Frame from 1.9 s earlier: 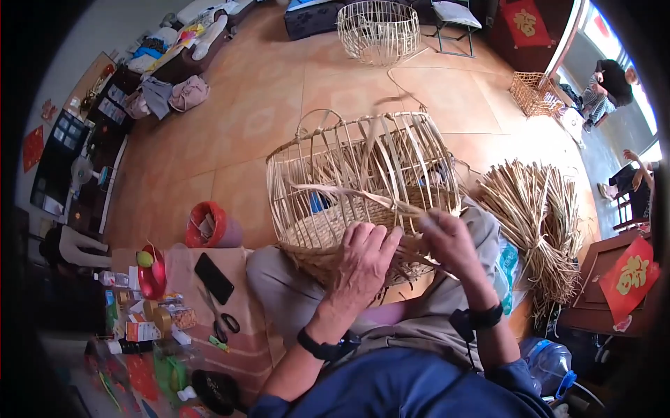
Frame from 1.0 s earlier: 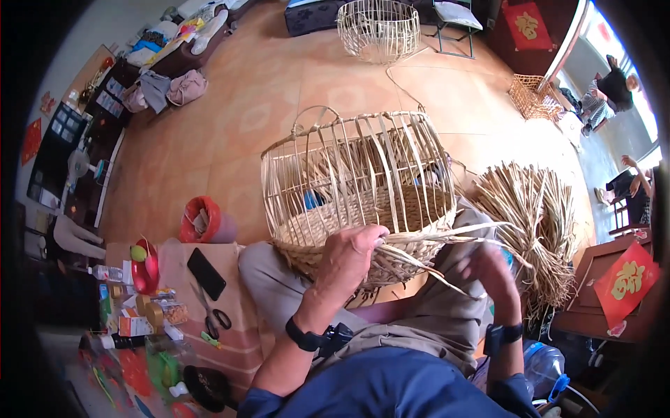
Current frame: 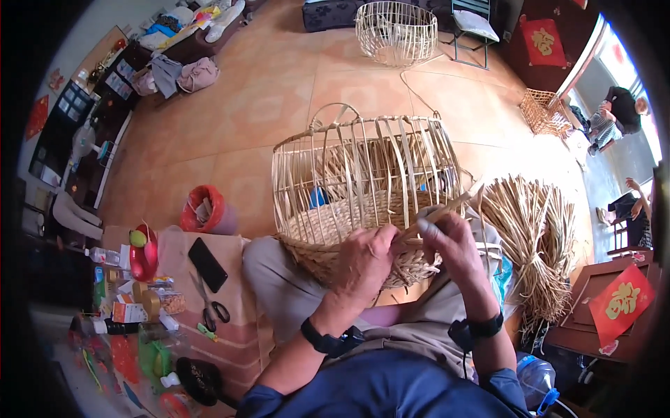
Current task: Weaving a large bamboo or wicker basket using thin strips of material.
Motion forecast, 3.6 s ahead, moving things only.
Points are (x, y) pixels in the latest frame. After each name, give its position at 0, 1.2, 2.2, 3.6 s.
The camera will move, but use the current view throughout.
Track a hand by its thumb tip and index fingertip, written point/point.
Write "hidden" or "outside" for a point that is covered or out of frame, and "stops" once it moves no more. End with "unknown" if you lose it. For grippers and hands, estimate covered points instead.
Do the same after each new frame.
large half-woven wicker basket: (366, 196) (377, 194) (391, 190) (390, 184)
working bunch of straw weaving strips: (421, 224) (426, 239) (447, 261) (427, 270)
left hand: (397, 246)/(394, 229) (401, 262)/(402, 238) (367, 254)/(369, 239) (366, 264)/(364, 252)
right hand: (420, 225)/(419, 223) (438, 241)/(434, 229) (522, 268)/(506, 279) (454, 297)/(454, 298)

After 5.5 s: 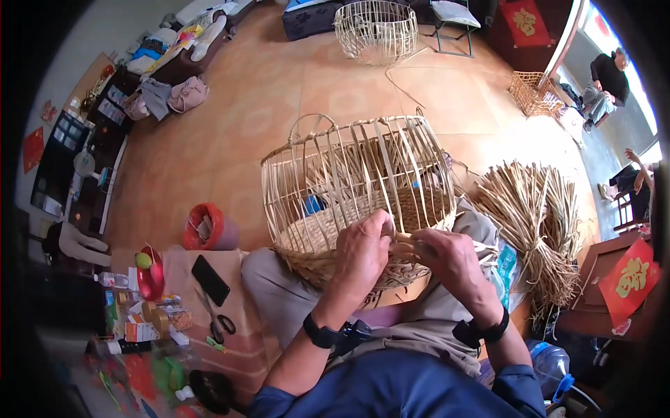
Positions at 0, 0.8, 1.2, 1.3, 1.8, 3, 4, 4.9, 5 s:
working bunch of straw weaving strips: (408, 245) (412, 244) (422, 237) (420, 238) (422, 212) (403, 198) (383, 228) (391, 236) (399, 239)
left hand: (387, 236)/(386, 223) (385, 242)/(386, 235) (388, 238)/(393, 227) (389, 237)/(393, 226) (397, 246)/(394, 232) (402, 250)/(391, 240) (378, 255)/(383, 251) (352, 246)/(359, 237) (355, 247)/(362, 236)
right hand: (420, 247)/(421, 238) (426, 242)/(431, 235) (416, 261)/(418, 255) (420, 266)/(422, 262) (444, 205)/(453, 201) (396, 218)/(398, 218) (398, 242)/(414, 249) (421, 225)/(409, 240) (443, 225)/(425, 240)

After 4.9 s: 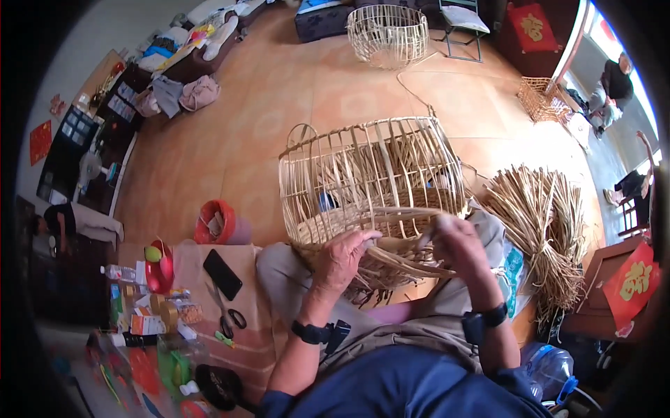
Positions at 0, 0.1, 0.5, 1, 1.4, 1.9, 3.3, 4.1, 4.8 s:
working bunch of straw weaving strips: (408, 232) (416, 234) (423, 242) (405, 269) (441, 207) (415, 172) (412, 218) (432, 247) (426, 242)
left hand: (370, 241)/(377, 232) (373, 242)/(379, 231) (372, 241)/(377, 233) (375, 254)/(383, 237) (381, 243)/(374, 235) (379, 242)/(376, 223) (386, 263)/(384, 238) (395, 240)/(394, 235) (388, 239)/(392, 233)
right hand: (437, 222)/(425, 236) (458, 222)/(441, 236) (483, 232)/(474, 238) (416, 310)/(417, 297) (511, 221)/(488, 239) (387, 193)/(389, 198) (450, 213)/(444, 219) (501, 240)/(491, 244) (405, 268)/(418, 255)

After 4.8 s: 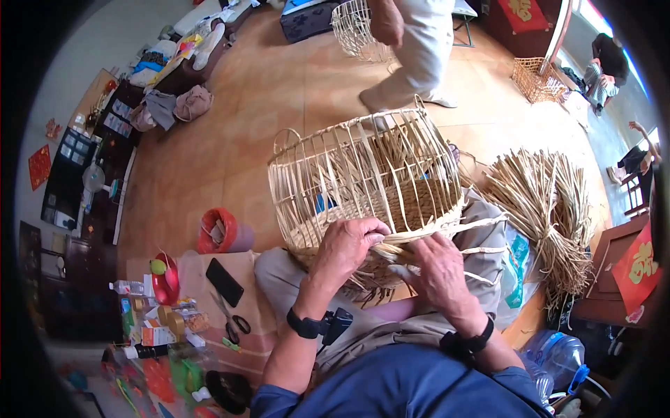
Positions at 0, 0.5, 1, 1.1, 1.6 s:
working bunch of straw weaving strips: (419, 238) (415, 239) (430, 212) (434, 221) (406, 196)
left hand: (379, 238)/(383, 231) (378, 245)/(387, 230) (391, 247)/(387, 232) (393, 245)/(388, 231) (393, 246)/(384, 217)
right hand: (398, 267)/(411, 252) (411, 260)/(423, 261) (512, 200)/(499, 202) (481, 221)/(474, 215) (396, 192)/(393, 204)

